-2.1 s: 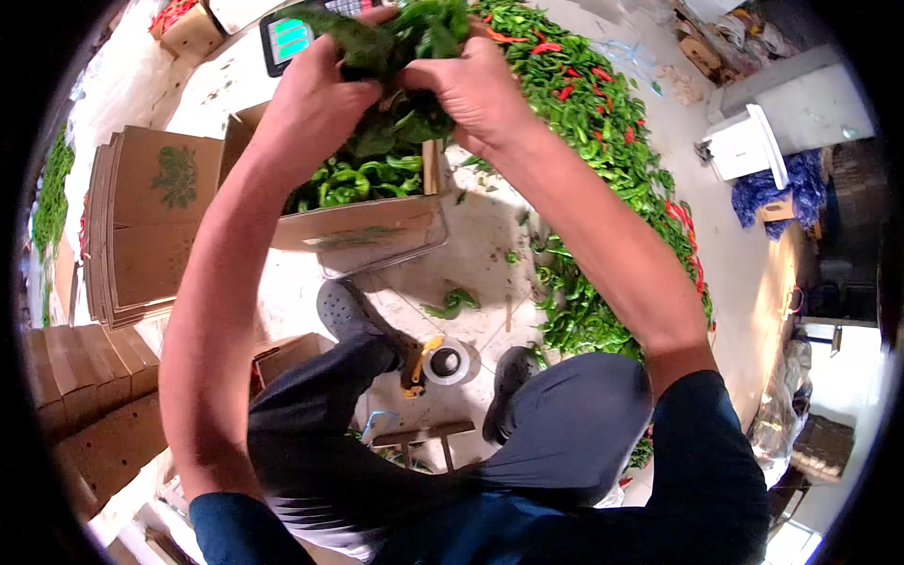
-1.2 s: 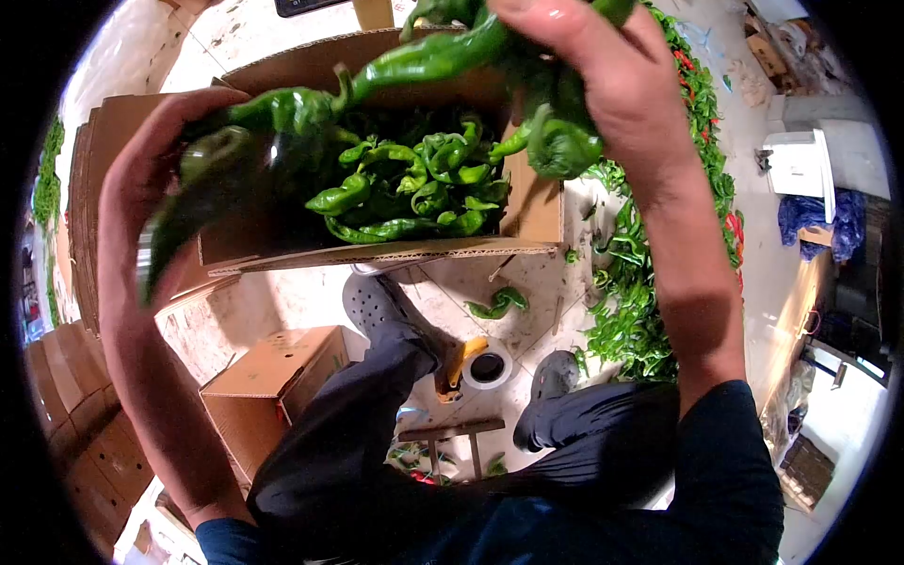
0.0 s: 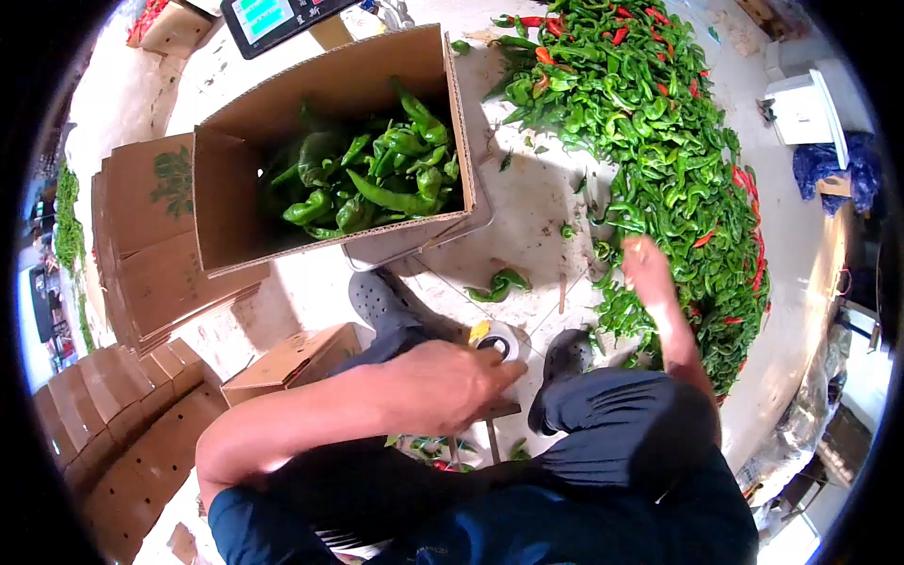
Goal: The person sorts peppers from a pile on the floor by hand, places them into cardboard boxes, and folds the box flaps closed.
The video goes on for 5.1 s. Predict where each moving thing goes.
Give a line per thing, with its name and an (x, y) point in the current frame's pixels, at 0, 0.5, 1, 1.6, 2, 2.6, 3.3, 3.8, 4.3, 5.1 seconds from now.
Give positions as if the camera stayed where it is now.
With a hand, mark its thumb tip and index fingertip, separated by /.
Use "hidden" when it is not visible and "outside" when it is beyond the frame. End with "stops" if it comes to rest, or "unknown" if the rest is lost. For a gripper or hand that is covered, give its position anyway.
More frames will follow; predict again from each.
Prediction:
second bunch of green peppers: hidden hidden (647, 234) (650, 245) (651, 271) (654, 257) (669, 271) (731, 185) (314, 176) (321, 176)
left hand: (482, 408)/(503, 373) (498, 391)/(511, 373) (620, 237)/(628, 208) (628, 239)/(634, 216) (627, 279)/(629, 256) (643, 260)/(634, 222) (662, 297)/(665, 246) (687, 242)/(733, 93) (221, 222)/(246, 162) (102, 226)/(125, 217)
right hand: (627, 244)/(621, 249) (603, 325)/(613, 313) (648, 264)/(679, 228) (659, 272)/(674, 235) (672, 292)/(675, 259) (671, 279)/(683, 228) (678, 296)/(677, 256) (739, 236)/(771, 149) (386, 94)/(368, 74) (493, 39)/(487, 25)

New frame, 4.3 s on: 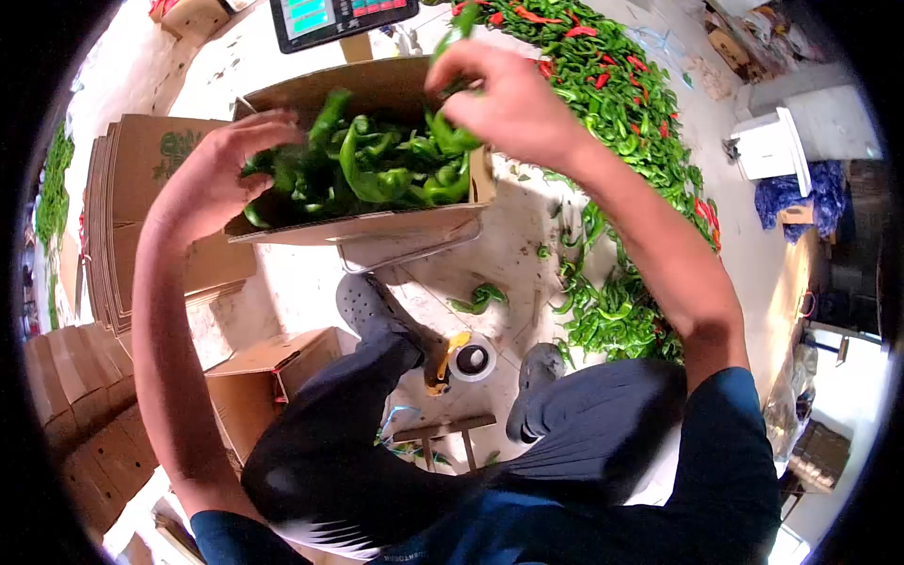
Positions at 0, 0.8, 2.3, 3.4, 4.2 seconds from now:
third bunch of green peppers: hidden hidden (600, 284) (594, 291) (614, 305)
left hand: (260, 186)/(301, 134) (152, 146)/(172, 151) (524, 376)/(529, 362) (520, 365)/(523, 352) (586, 333)/(596, 297)
right hand: (452, 100)/(436, 83) (531, 77)/(526, 66) (597, 295)/(596, 274) (594, 296)/(590, 280) (615, 317)/(640, 300)

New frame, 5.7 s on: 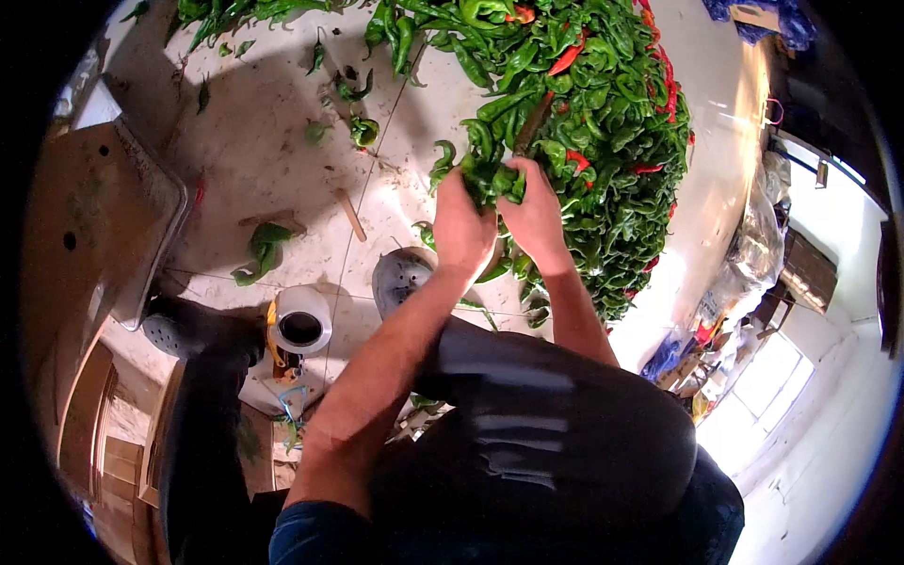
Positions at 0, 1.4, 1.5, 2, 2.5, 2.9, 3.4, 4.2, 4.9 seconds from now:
third bunch of green peppers: (490, 177) (506, 230) (501, 195) hidden hidden hidden hidden hidden hidden
dark brown pepper with red tip: (534, 121) (534, 121) (534, 121) (534, 121) (534, 121) (534, 121) (534, 121) (534, 121) (520, 144)
left hand: (486, 204)/(464, 168) (504, 262)/(500, 217) (490, 242)/(479, 181) unknown
right hand: (503, 194)/(512, 160) (512, 253)/(534, 207) (501, 226)/(528, 168) unknown

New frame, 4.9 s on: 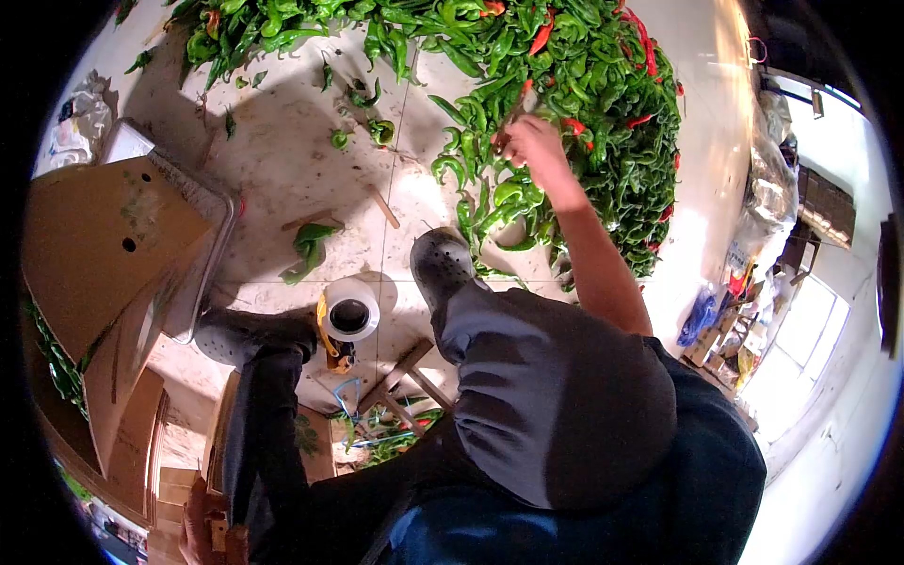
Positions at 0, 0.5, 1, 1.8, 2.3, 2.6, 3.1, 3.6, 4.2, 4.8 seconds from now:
dark brown pepper with red tip: (514, 113) (451, 139) (443, 155) hidden hidden hidden hidden hidden hidden hidden
bunch of red peppers: (576, 129) (576, 129) (576, 129) (559, 122) (559, 144) (590, 186) (629, 107) (645, 134) (603, 197) (601, 171)
left hand: (225, 529)/(199, 476) (221, 523)/(195, 472) (223, 519)/(196, 473) (234, 510)/(215, 465) (239, 518)/(213, 466) (242, 518)/(212, 465) (244, 516)/(218, 465) (245, 506)/(223, 465) (234, 504)/(206, 463) (233, 497)/(211, 460)
right hand: (509, 127)/(499, 132) (453, 156)/(442, 156) (467, 160)/(424, 163) (572, 138)/(568, 130) (574, 163)/(571, 152) (606, 198)/(607, 192) (615, 109)/(620, 110) (638, 140)/(641, 139) (605, 214)/(596, 192) (598, 184)/(593, 169)

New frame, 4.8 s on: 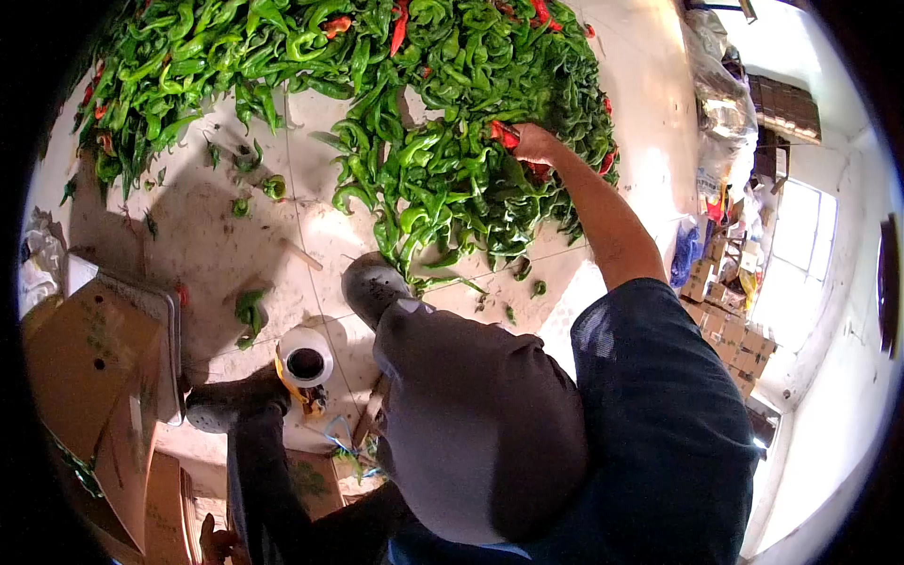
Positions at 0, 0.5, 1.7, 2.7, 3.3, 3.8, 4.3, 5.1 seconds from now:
bunch of red peppers: (514, 144) (529, 148) (519, 208) (503, 123) (412, 37) (469, 92) (160, 141) (137, 554)
left hand: (233, 547)/(208, 519) (234, 544)/(209, 515) (233, 541)/(209, 510) (233, 556)/(202, 523) (229, 551)/(200, 518) outside/(206, 539) outside outside/(163, 541)
right hand: (515, 158)/(507, 144) (527, 162)/(535, 160) (527, 218)/(526, 195) (505, 98)/(497, 87) (404, 35)/(423, 31) (453, 84)/(455, 73) unknown

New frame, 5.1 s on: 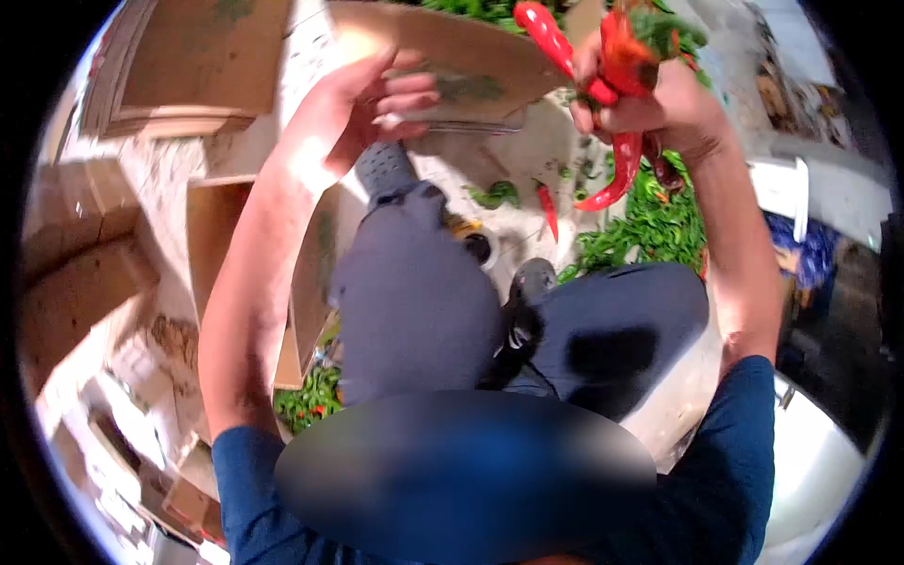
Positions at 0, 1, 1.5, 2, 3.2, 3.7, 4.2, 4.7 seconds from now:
bunch of red peppers: (619, 92) (270, 257) hidden hidden hidden hidden hidden hidden
slender red pepper: (547, 209) (547, 209) (561, 207) (452, 106) hidden hidden hidden hidden
curled green pepper: (493, 195) (493, 195) (493, 195) hidden (518, 237) hidden hidden hidden
small handful of green peppers: hidden hidden hidden hidden (620, 167) (620, 167) (625, 158) (675, 142)
left hand: (379, 50)/(415, 63) (233, 266)/(245, 265) (358, 177)/(350, 170) (452, 80)/(453, 73) (364, 149)/(344, 125) (520, 162)/(513, 113) (541, 224)/(542, 175) (577, 249)/(608, 191)
right hand: (604, 120)/(578, 67) (539, 196)/(554, 191) (534, 220)/(537, 225) (512, 147)/(489, 123) (528, 257)/(522, 243) (609, 201)/(615, 204) (617, 165)/(625, 167) (681, 136)/(661, 110)

